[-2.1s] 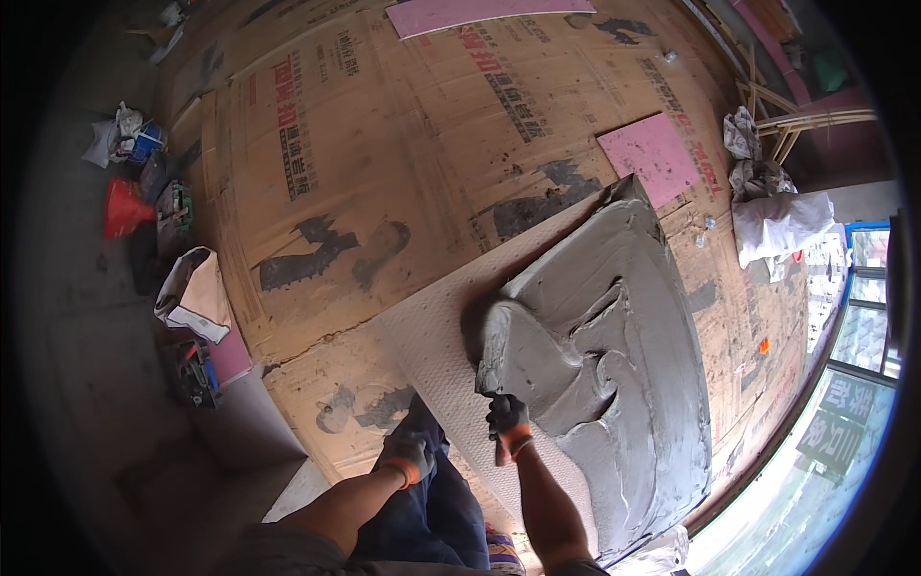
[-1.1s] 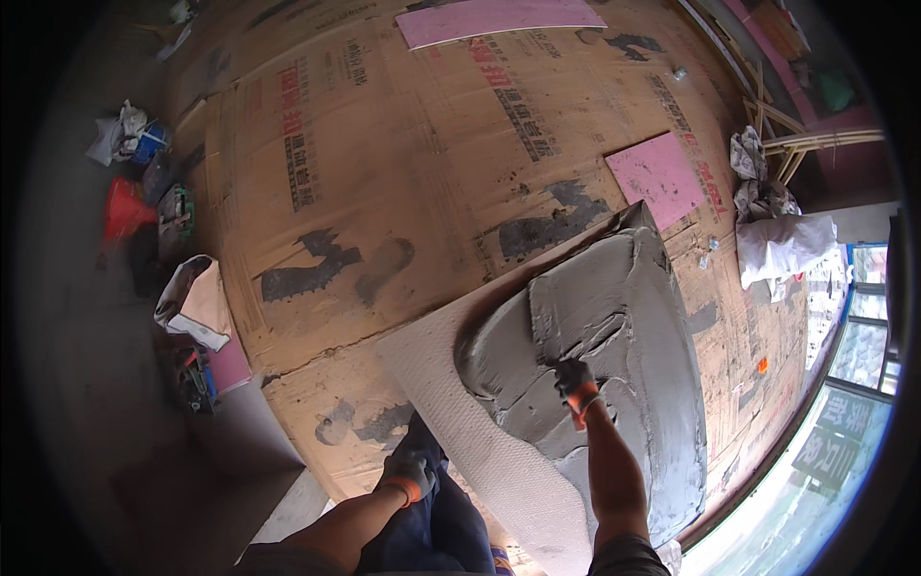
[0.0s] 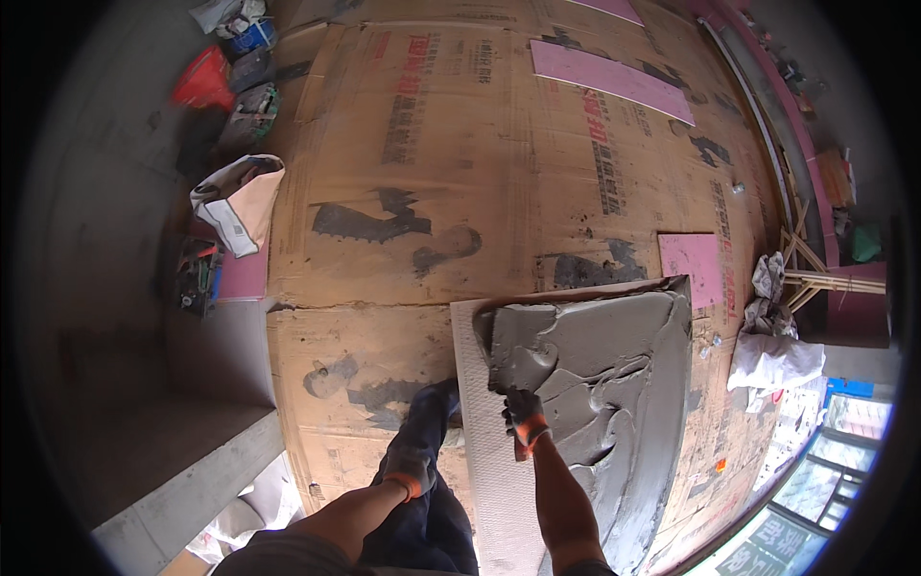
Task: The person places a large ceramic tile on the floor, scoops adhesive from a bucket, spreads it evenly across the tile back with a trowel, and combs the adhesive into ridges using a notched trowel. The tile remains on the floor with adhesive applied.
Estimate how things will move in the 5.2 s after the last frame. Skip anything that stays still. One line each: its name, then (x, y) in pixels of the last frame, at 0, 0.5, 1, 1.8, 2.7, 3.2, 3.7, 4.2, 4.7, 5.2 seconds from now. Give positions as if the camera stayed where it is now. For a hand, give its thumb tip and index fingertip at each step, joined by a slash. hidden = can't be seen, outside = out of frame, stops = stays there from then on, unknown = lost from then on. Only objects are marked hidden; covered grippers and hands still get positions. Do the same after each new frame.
flat trowel with red handle: (504, 360) (453, 350) (551, 302) (604, 293) (593, 413) (514, 379) (552, 430) (457, 422) (424, 369) (510, 362)
left hand: (431, 469)/(423, 460) (441, 464)/(433, 458) (446, 460)/(444, 445) (448, 444)/(439, 442) (444, 448)/(435, 443) (441, 462)/(433, 450) (439, 468)/(432, 456) (413, 466)/(405, 456) (385, 453)/(379, 448) (469, 379)/(454, 360)
right hand: (511, 389)/(506, 402) (460, 383)/(466, 393) (557, 337)/(559, 341) (591, 319)/(589, 319) (580, 438)/(568, 439) (537, 399)/(542, 398) (550, 465)/(546, 472) (459, 460)/(459, 465) (424, 413)/(424, 418) (448, 415)/(451, 405)

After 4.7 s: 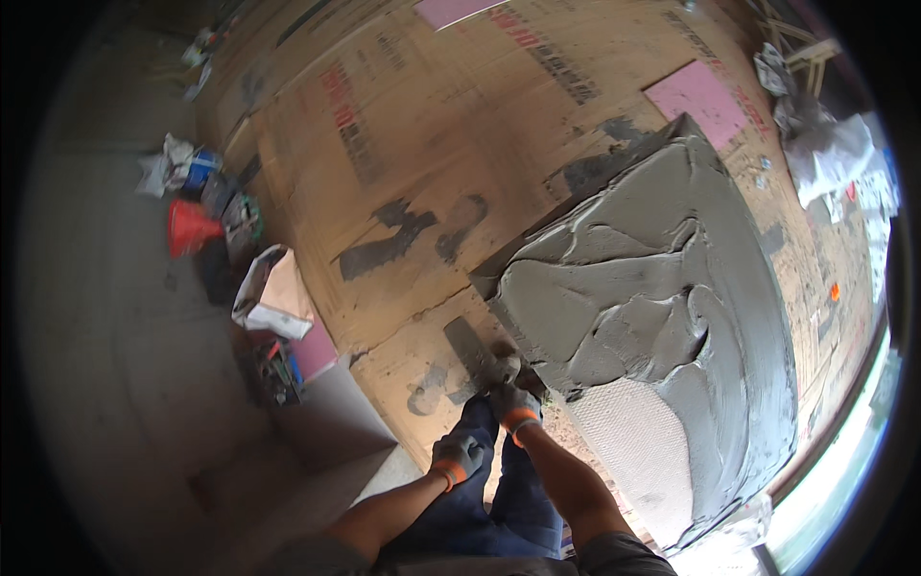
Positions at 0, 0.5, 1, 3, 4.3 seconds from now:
flat trowel with red handle: (473, 356) (534, 307) (600, 393) (656, 444) (587, 387)
left hand: (478, 447)/(472, 445) (501, 344)/(482, 335) (573, 394)/(561, 372) (645, 439)/(643, 419) (577, 373)/(581, 348)
right hand: (493, 394)/(499, 397) (496, 388)/(501, 376) (519, 501)/(517, 501) (506, 506)/(502, 506) (499, 499)/(497, 501)

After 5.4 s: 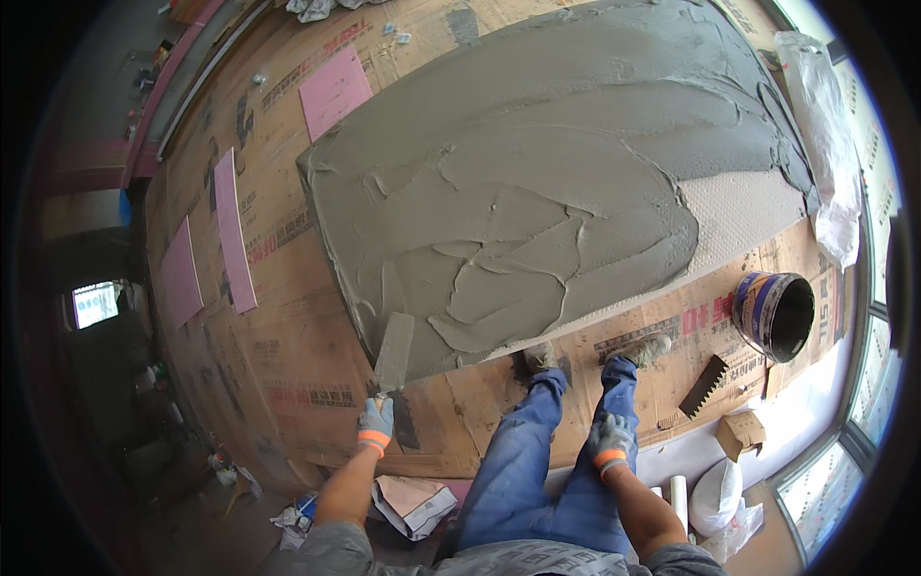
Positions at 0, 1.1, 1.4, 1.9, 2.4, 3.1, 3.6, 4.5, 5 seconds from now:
flat trowel with red handle: (393, 360) (606, 355) (593, 314) (691, 315) (560, 329) (430, 400) (446, 322) (775, 336) (769, 312)
left hand: (392, 400)/(379, 404) (497, 452)/(492, 449) (510, 441)/(504, 437) (514, 436)/(506, 432) (524, 440)/(516, 440) (521, 447)/(517, 447) (515, 437)/(507, 438) (603, 415)/(582, 417) (622, 430)/(603, 434)
right hand: (594, 425)/(600, 420) (590, 391)/(594, 394) (592, 357)/(597, 361) (687, 352)/(680, 356) (576, 366)/(580, 370) (453, 423)/(462, 418) (466, 359)/(485, 361) (774, 365)/(772, 363) (774, 318)/(769, 325)

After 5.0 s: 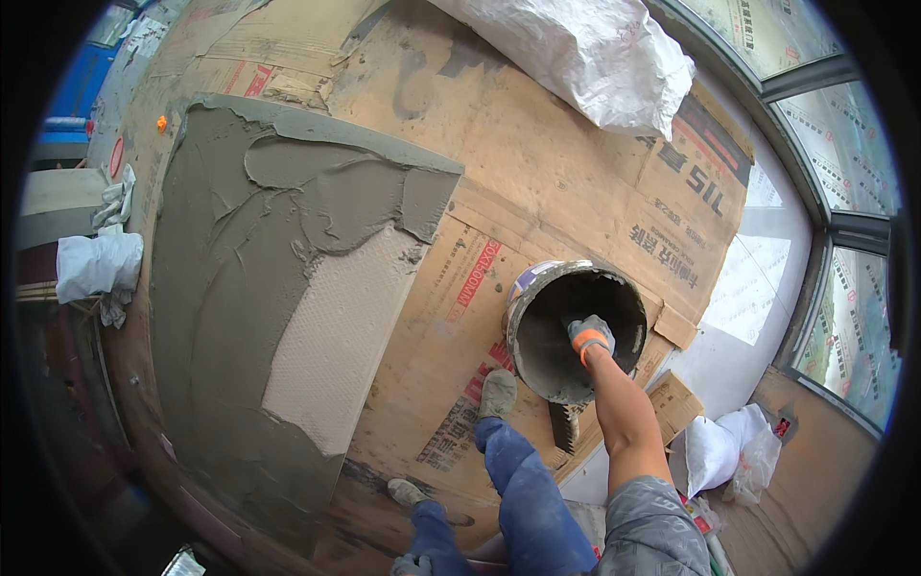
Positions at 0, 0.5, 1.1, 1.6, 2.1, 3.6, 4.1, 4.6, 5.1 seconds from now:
flat trowel with red handle: (571, 318) (575, 337) (445, 404) (328, 386) (322, 437) (371, 293) (381, 235) (395, 316) (361, 427)
left hand: (424, 554)/(416, 557) (419, 543)/(408, 541) (420, 518)/(409, 514) (422, 520)/(413, 514) (415, 521)/(408, 516) (403, 519)/(396, 516) (419, 517)/(412, 513) stops
right hand: (580, 325)/(586, 330) (601, 363)/(603, 369) (496, 460)/(504, 440) (361, 424)/(373, 429) (348, 452)/(363, 442) (371, 328)/(374, 336) (412, 265)/(420, 280) (425, 349)/(449, 346) (388, 452)/(410, 444)

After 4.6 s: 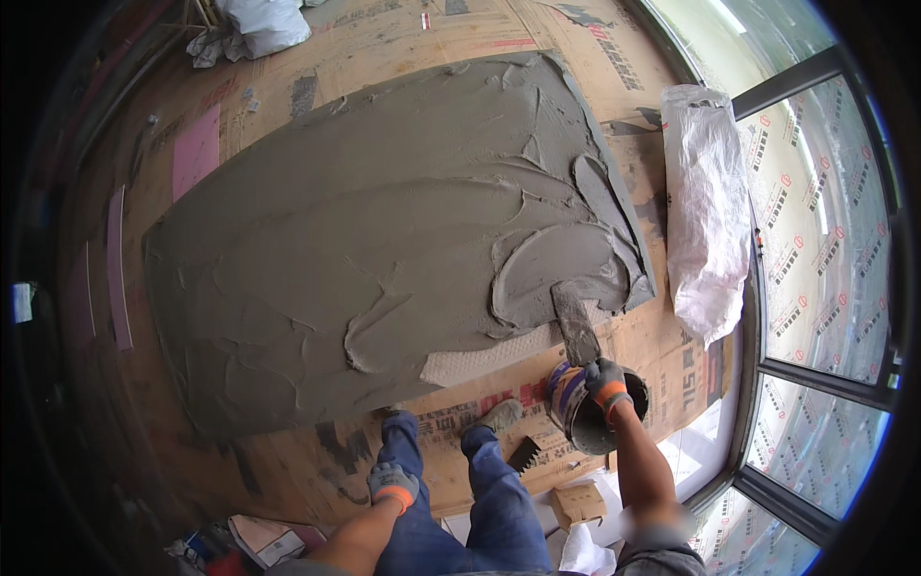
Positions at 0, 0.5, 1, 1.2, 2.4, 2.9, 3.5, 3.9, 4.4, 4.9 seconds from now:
flat trowel with red handle: (577, 330) (475, 375) (411, 399) (408, 390) (596, 357) (613, 342) (517, 346) (439, 421) (487, 365) (504, 347)
right hand: (589, 361)/(591, 369) (493, 408)/(505, 411) (428, 434)/(434, 436) (427, 427)/(438, 427) (598, 391)/(593, 395) (614, 374)/(609, 380) (510, 388)/(504, 393) (445, 454)/(451, 457) (485, 422)/(494, 411) (473, 376)/(474, 378)

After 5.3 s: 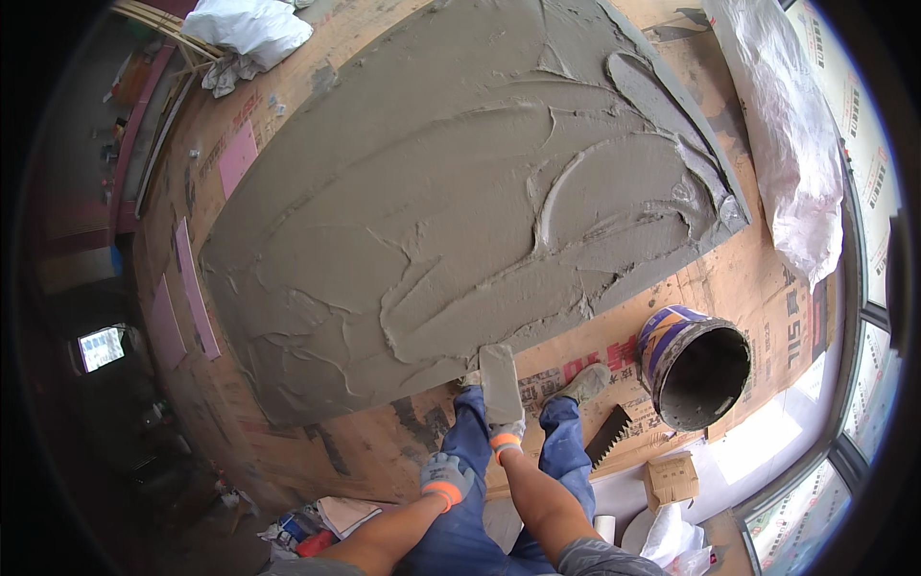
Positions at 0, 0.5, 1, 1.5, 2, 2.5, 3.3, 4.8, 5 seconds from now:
flat trowel with red handle: (501, 390) (474, 385) (702, 271) (731, 257) (723, 407) (646, 422) (655, 478) hidden hidden
black notched trowel: (607, 435) (607, 435) (607, 435) (607, 435) (607, 435) (607, 435) (592, 428) (275, 307) (270, 299)
left hand: (469, 471)/(453, 461) (472, 468)/(456, 458) (472, 462)/(456, 449) (477, 461)/(460, 448) (481, 462)/(465, 451) (468, 459)/(450, 448) (425, 468)/(413, 463) (362, 452)/(368, 456) (370, 451)/(374, 455)
right hand: (490, 422)/(492, 410) (486, 427)/(501, 432) (708, 320)/(701, 334) (729, 294)/(719, 305) (688, 457)/(706, 442) (661, 486)/(644, 488) (598, 451)/(605, 450) (273, 346)/(278, 347) (254, 329)/(260, 336)

